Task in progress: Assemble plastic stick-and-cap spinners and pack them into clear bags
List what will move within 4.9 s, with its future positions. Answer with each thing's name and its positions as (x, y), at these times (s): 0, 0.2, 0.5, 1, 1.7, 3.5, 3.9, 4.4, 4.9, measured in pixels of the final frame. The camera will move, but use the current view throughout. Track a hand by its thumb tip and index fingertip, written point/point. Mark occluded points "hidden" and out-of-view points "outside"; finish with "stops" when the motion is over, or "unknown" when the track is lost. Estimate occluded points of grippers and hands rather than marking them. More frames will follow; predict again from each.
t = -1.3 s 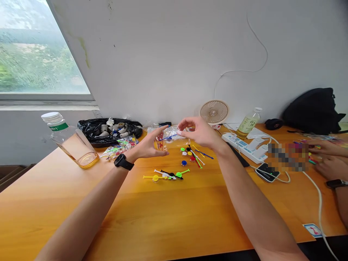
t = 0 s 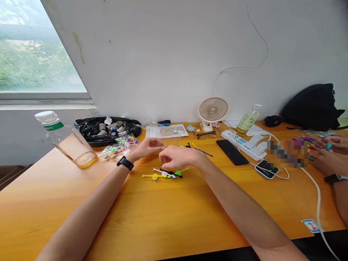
clear zip bag: (164, 146) (164, 148) (165, 143) (166, 136) (165, 139) (162, 144) stops
blue spinner: hidden hidden (165, 151) (162, 143) (162, 147) hidden hidden hidden hidden
black spinner: (171, 173) (171, 173) (171, 173) (171, 173) (171, 173) (169, 144) (174, 130) (165, 137) (160, 148)
white spinner: (164, 174) (164, 174) (164, 174) (164, 174) (164, 174) (168, 141) (179, 128) (173, 132) (173, 130)
left hand: (165, 149)/(164, 147) (163, 146)/(162, 147) (163, 145)/(161, 148) (156, 131)/(159, 139) (173, 155)/(162, 121) (168, 154)/(162, 135) stops
right hand: (168, 168)/(168, 166) (161, 141)/(160, 140) (172, 130)/(168, 127) (178, 124)/(177, 126) (166, 140)/(164, 128) (168, 127)/(166, 122) (179, 118)/(180, 119) (167, 126)/(171, 127) (174, 121)/(174, 121)

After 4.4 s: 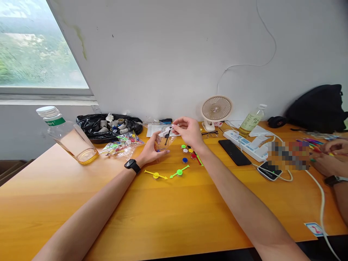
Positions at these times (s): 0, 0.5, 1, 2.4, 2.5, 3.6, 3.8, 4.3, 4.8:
clear zip bag: (165, 141) (165, 142) (163, 141) (162, 149) (163, 149) (160, 149) (160, 150) (166, 153) (166, 154)
black spinner: (167, 136) (161, 146) (159, 144) (161, 149) (161, 150) (158, 151) (158, 151) (164, 154) (164, 156)
green spinner: (179, 172) (179, 172) (179, 172) (179, 172) (179, 172) (179, 170) (176, 162) (174, 136) (171, 140)
left hand: (169, 151)/(163, 132) (169, 151)/(163, 132) (171, 148)/(163, 129) (155, 140)/(154, 138) (157, 143)/(158, 137) (156, 140)/(153, 139) (157, 140)/(155, 141) (165, 146)/(165, 148) (164, 147)/(164, 148)
right hand: (170, 125)/(173, 125) (177, 120)/(176, 120) (169, 137)/(170, 135) (173, 139)/(170, 141) (172, 141)/(169, 143) (185, 175)/(184, 169) (181, 163)/(182, 163) (178, 132)/(180, 135) (177, 136)/(172, 135)

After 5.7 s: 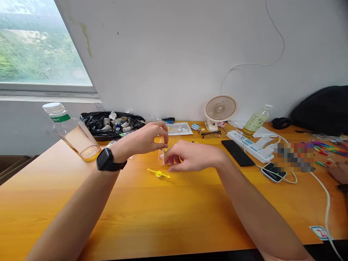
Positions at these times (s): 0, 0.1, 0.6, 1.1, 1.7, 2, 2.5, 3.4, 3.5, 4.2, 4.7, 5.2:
clear zip bag: (163, 156) (163, 154) (168, 151) (168, 151) (168, 151) (166, 143) (171, 143) (165, 152) (169, 158) (169, 180) (172, 180) (172, 179)
blue spinner: (175, 155) (175, 155) (175, 154) (172, 157) (173, 157) (172, 149) (177, 148) (170, 156) (172, 164) (174, 183) (177, 185) (177, 182)
green spinner: (168, 150) (167, 152) (168, 152) (167, 152) (167, 153) (166, 145) (170, 143) (164, 154) (166, 160) (167, 178) (171, 181) (171, 179)
yellow spinner: (158, 174) (158, 174) (167, 153) (175, 130) (170, 150) (171, 147) (172, 141) (164, 149) (167, 157) (170, 173) (172, 175) (171, 172)
left hand: (167, 145)/(166, 146) (166, 145)/(166, 145) (164, 142)/(166, 142) (164, 141)/(165, 143) (164, 141)/(165, 144) (160, 133)/(159, 135) (158, 118)/(156, 93) (176, 165)/(175, 161) (179, 169)/(177, 165) (172, 163)/(171, 163) (169, 159)/(166, 155) (168, 158)/(165, 152)
right hand: (171, 169)/(168, 167) (167, 178)/(164, 172) (157, 192)/(161, 187) (172, 134)/(175, 138) (173, 144)/(178, 142) (177, 136)/(179, 139) (177, 131)/(178, 134) (186, 146)/(183, 140) (183, 152)/(180, 146) (175, 165)/(177, 166) (175, 162)/(176, 163) (176, 161)/(178, 163)

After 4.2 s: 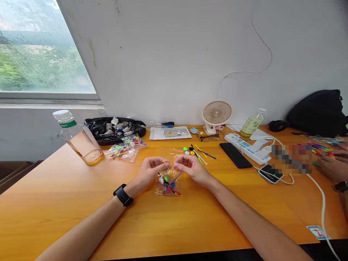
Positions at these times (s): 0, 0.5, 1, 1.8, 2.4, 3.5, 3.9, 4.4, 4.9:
clear zip bag: (169, 181) (171, 181) (171, 180) (172, 180) (171, 181) (173, 179) (172, 181) (173, 187) (175, 184)
blue spinner: (173, 184) (176, 185) (176, 183) (176, 183) (176, 186) (178, 184) (177, 184) (178, 192) (179, 189)
white spinner: (161, 180) (164, 183) (164, 180) (165, 180) (164, 182) (167, 181) (165, 182) (165, 189) (167, 186)
green spinner: (166, 178) (170, 181) (170, 179) (170, 179) (170, 181) (173, 180) (172, 181) (172, 188) (174, 185)
left hand: (171, 164)/(170, 165) (168, 161)/(166, 158) (167, 160)/(164, 154) (166, 165)/(166, 158) (166, 160)/(165, 158) (164, 159)/(163, 160) (166, 160)/(162, 154) (171, 164)/(170, 165) (170, 163)/(168, 165)
right hand: (174, 166)/(176, 167) (174, 164)/(175, 165) (175, 163)/(177, 165) (176, 161)/(179, 165) (177, 159)/(177, 160) (184, 159)/(182, 161) (176, 160)/(177, 159) (173, 164)/(175, 166) (178, 165)/(178, 165)

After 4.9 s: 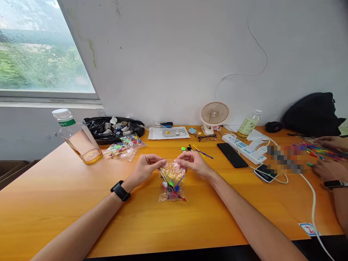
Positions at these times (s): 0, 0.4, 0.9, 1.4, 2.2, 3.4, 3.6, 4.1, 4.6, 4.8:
blue spinner: (177, 188) (176, 183) (175, 182) (173, 181) (175, 182) (173, 182) (173, 183) (172, 184) (173, 182) (174, 185)
green spinner: (171, 183) (171, 179) (170, 178) (167, 176) (169, 178) (167, 178) (168, 180) (167, 181) (169, 178) (168, 181)

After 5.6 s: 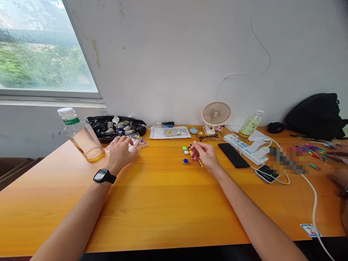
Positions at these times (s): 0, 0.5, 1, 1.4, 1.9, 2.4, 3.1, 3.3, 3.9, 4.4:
blue plastic stick: hidden hidden hidden hidden (201, 146) (191, 157) (183, 162) (178, 163) (173, 162) (172, 164)
blue round cap: (185, 161) (185, 161) (185, 161) (185, 161) (185, 161) (185, 161) (178, 165) (174, 165) stops
left hand: (135, 148)/(134, 146) (140, 149)/(139, 148) (152, 157)/(156, 155) (153, 157)/(156, 155) (153, 158)/(156, 155) (153, 158)/(157, 155) (167, 170)/(171, 162) (170, 168)/(172, 160) (168, 163)/(170, 162) (167, 164)/(167, 165)
right hand: (193, 142)/(189, 151) (198, 149)/(195, 149) (202, 151)/(199, 150) (204, 153)/(199, 152) (204, 148)/(199, 147) (187, 158)/(189, 160) (180, 163)/(176, 163) (177, 164)/(171, 163) (176, 163)/(175, 164) (174, 168)/(173, 170)

